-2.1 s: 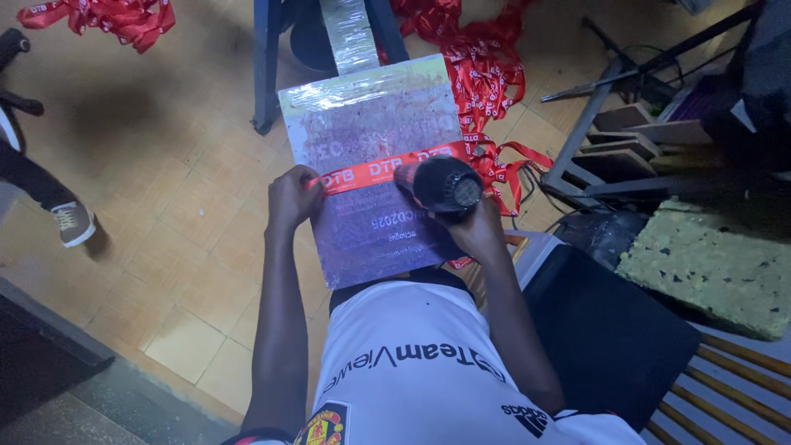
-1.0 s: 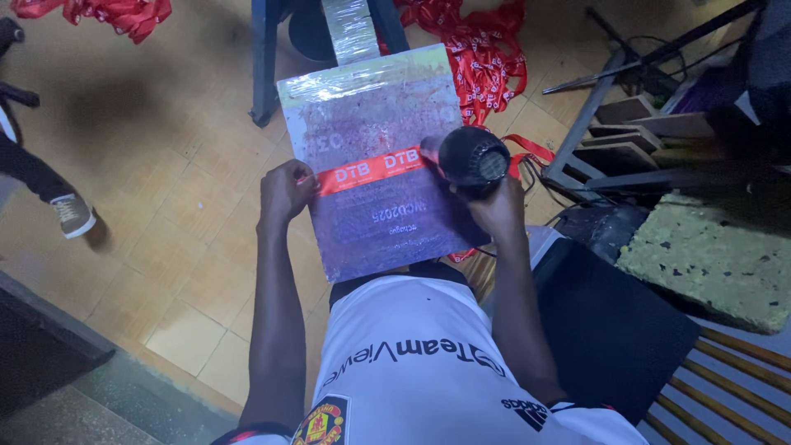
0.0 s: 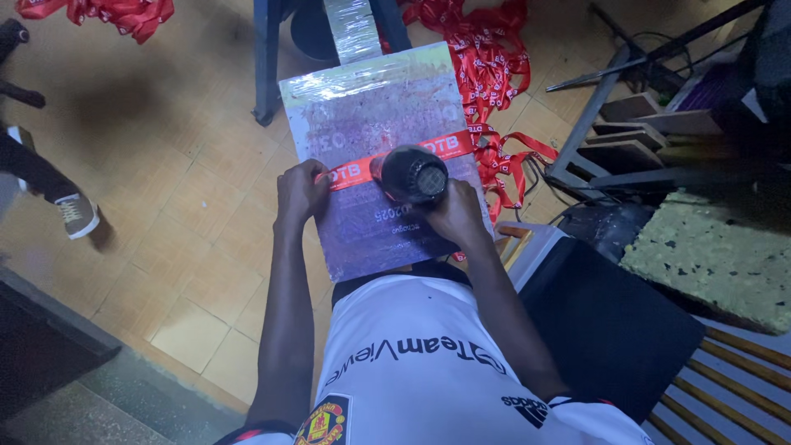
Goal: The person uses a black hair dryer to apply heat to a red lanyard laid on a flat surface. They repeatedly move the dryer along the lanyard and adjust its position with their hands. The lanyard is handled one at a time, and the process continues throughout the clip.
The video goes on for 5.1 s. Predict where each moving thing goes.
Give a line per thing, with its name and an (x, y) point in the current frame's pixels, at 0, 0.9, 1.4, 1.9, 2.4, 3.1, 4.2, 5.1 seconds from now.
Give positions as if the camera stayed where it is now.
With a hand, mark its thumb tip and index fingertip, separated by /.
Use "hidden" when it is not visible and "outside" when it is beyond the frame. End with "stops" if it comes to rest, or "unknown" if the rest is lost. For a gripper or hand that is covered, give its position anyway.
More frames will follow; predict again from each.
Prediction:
black hair dryer: (412, 176) (459, 159) (442, 168) (447, 173) (446, 160) (464, 159) (440, 170) (457, 163)
red DTB lanyard: (366, 171) (377, 166) (380, 168) (386, 162) (374, 166) (376, 167) (372, 169) (378, 165)
left hand: (329, 177)/(327, 177) (322, 178)/(318, 179) (339, 177)/(335, 176) (334, 176)/(331, 174) (321, 177)/(319, 179) (313, 182)/(306, 182) stops
right hand: (418, 205)/(431, 198) (444, 182)/(471, 177) (434, 194)/(453, 181) (439, 203)/(459, 190) (434, 189)/(455, 174) (447, 185)/(472, 172) (434, 198)/(451, 187) (446, 189)/(468, 181)

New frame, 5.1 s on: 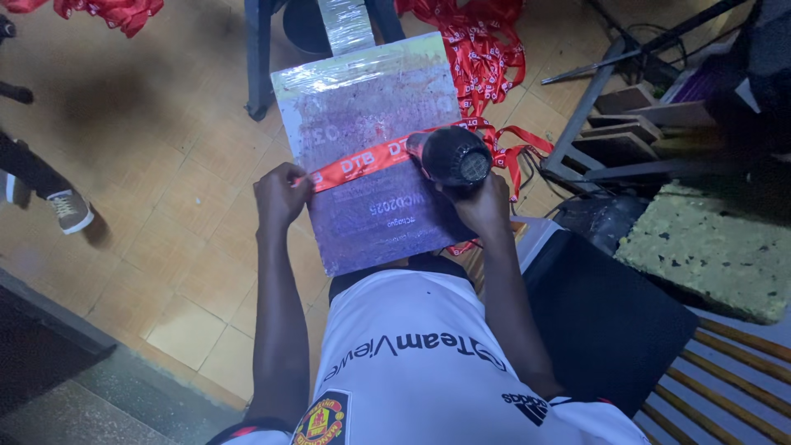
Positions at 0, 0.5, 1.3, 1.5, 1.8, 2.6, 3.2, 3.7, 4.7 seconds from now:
black hair dryer: (452, 157) (456, 151) (424, 158) (459, 148) (477, 149) (466, 161) (461, 149) (467, 155) (474, 161)
left hand: (312, 179)/(305, 178) (313, 168)/(313, 169) (312, 164)/(311, 165) (307, 168)/(307, 169) (303, 171)/(302, 171) (302, 170)/(301, 170) (276, 176)/(275, 178) (316, 171)/(312, 173) (310, 172)/(307, 175)
right hand: (441, 183)/(463, 175) (445, 178)/(466, 166) (421, 187)/(432, 173) (446, 180)/(468, 164) (458, 178)/(480, 164) (456, 187)/(474, 181) (444, 175)/(468, 168) (447, 179)/(474, 172) (456, 183)/(474, 171)

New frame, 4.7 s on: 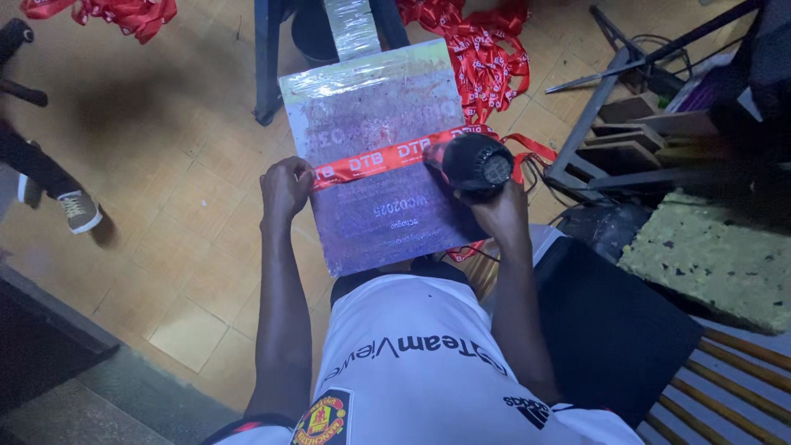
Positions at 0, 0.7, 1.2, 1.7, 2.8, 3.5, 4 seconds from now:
black hair dryer: (475, 163) (445, 166) (488, 148) (476, 153) (437, 171) (437, 161) (474, 154)
left hand: (314, 173)/(311, 176) (317, 176)/(314, 176) (303, 180)/(300, 178) (285, 178)/(283, 180) (310, 175)/(303, 176) (317, 176)/(312, 176) (290, 181)/(288, 180)
right hand: (457, 184)/(475, 173) (435, 197)/(454, 176) (469, 172)/(487, 164) (457, 179)/(475, 168) (427, 199)/(445, 177) (427, 188)/(445, 166) (456, 180)/(476, 165)

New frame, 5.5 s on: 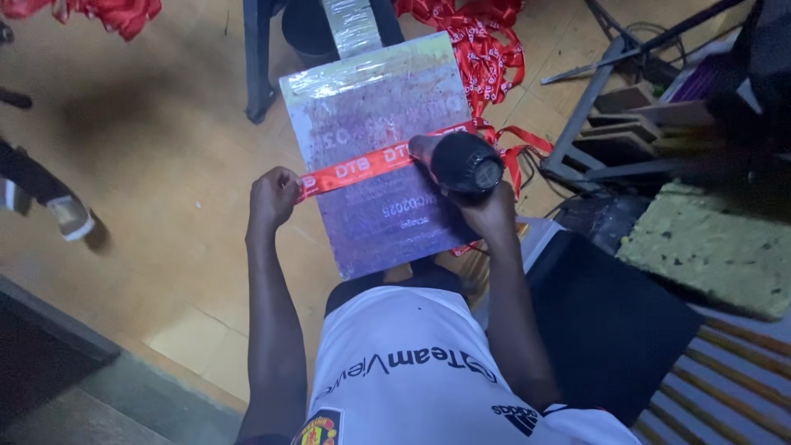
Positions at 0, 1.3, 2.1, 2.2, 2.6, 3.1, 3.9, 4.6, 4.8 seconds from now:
black hair dryer: (462, 163) (468, 155) (455, 163) (460, 162) (453, 164) (470, 149) (477, 157) (491, 153) (481, 160)
red DTB lanyard: (371, 164) (379, 161) (380, 161) (383, 158) (397, 130) (384, 173) (386, 165) (390, 161) (391, 161)
left hand: (298, 184)/(297, 186) (319, 179)/(311, 178) (340, 166)/(336, 168) (335, 165)/(332, 167) (339, 165)/(335, 164) (336, 192)/(332, 196) (332, 188)/(330, 188) (328, 180)/(324, 181) (333, 179)/(331, 178)
right hand: (448, 187)/(467, 179) (457, 181)/(472, 167) (446, 194)/(460, 175) (450, 194)/(466, 174) (436, 191)/(455, 166) (451, 180)/(468, 156) (456, 185)/(479, 170) (475, 179)/(499, 159) (462, 192)/(486, 162)

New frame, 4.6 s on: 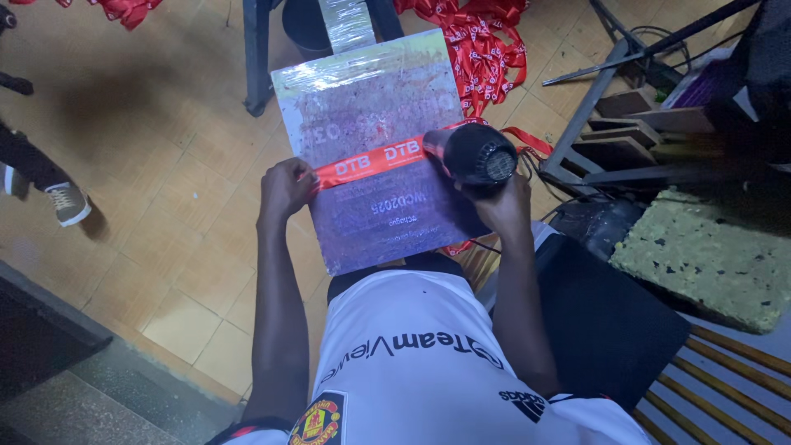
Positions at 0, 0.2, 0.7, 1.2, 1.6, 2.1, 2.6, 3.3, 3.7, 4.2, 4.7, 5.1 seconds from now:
black hair dryer: (476, 155) (465, 161) (457, 156) (469, 156) (443, 161) (453, 172) (461, 158) (463, 163) (458, 162) (420, 169) (459, 163) (467, 157)
red DTB lanyard: (378, 159) (379, 159) (371, 163) (374, 160) (373, 159) (384, 157) (377, 163) (381, 156) (374, 158) (358, 162) (377, 158) (372, 159)
left hand: (315, 177)/(312, 177) (320, 176)/(318, 174) (314, 176)/(312, 177) (312, 175)/(308, 175) (331, 168)/(327, 172) (335, 170)/(328, 172) (322, 177)/(318, 177) (322, 171)/(319, 170) (313, 172)/(311, 171) (328, 169)/(326, 170) (317, 174)/(312, 173) (317, 171)/(316, 174)
right hand: (459, 180)/(483, 161) (446, 193)/(471, 164) (444, 188)/(462, 170) (446, 176)/(471, 162) (431, 188)/(447, 171) (439, 198)/(458, 186) (446, 183)/(467, 168) (453, 190)/(467, 181) (445, 193)/(463, 179) (418, 200)/(431, 184) (442, 188)/(467, 174) (442, 179)/(467, 163)

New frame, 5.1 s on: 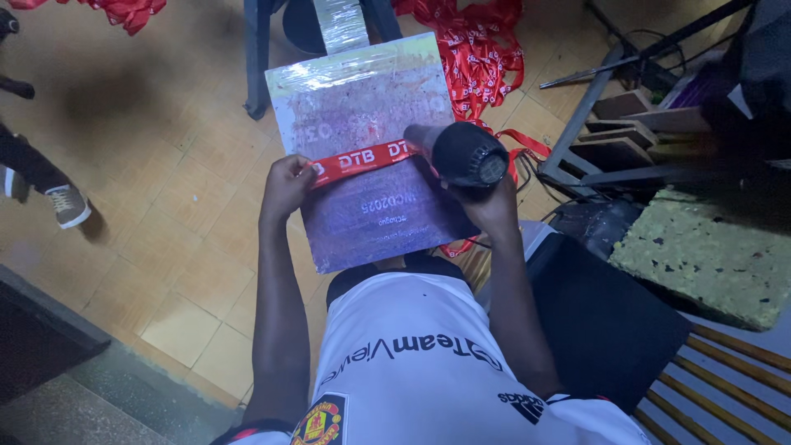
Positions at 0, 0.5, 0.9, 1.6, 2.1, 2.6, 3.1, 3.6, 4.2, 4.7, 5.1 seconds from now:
black hair dryer: (465, 153) (458, 160) (460, 160) (458, 165) (425, 169) (474, 152) (464, 157) (475, 158) (443, 173) (464, 159) (457, 161)
red DTB lanyard: (371, 157) (377, 160) (384, 158) (382, 160) (389, 141) (379, 152) (377, 155) (374, 157) stops
left hand: (316, 168)/(316, 172) (309, 166)/(310, 160) (352, 176)/(354, 171) (340, 164)/(343, 160) (335, 159)/(337, 160) (334, 165)/(334, 162) (343, 169)/(333, 161) (323, 149)/(321, 142) (311, 154)/(307, 146) (314, 162)/(314, 148) (330, 163)/(326, 162)
right hand: (441, 175)/(466, 159) (443, 187)/(457, 170) (443, 186)/(456, 168) (440, 192)/(459, 172) (419, 200)/(432, 178) (451, 185)/(470, 167) (445, 185)/(462, 163) (454, 183)/(477, 159) (426, 202)/(446, 177) (444, 187)/(465, 162) (430, 184)/(454, 159)

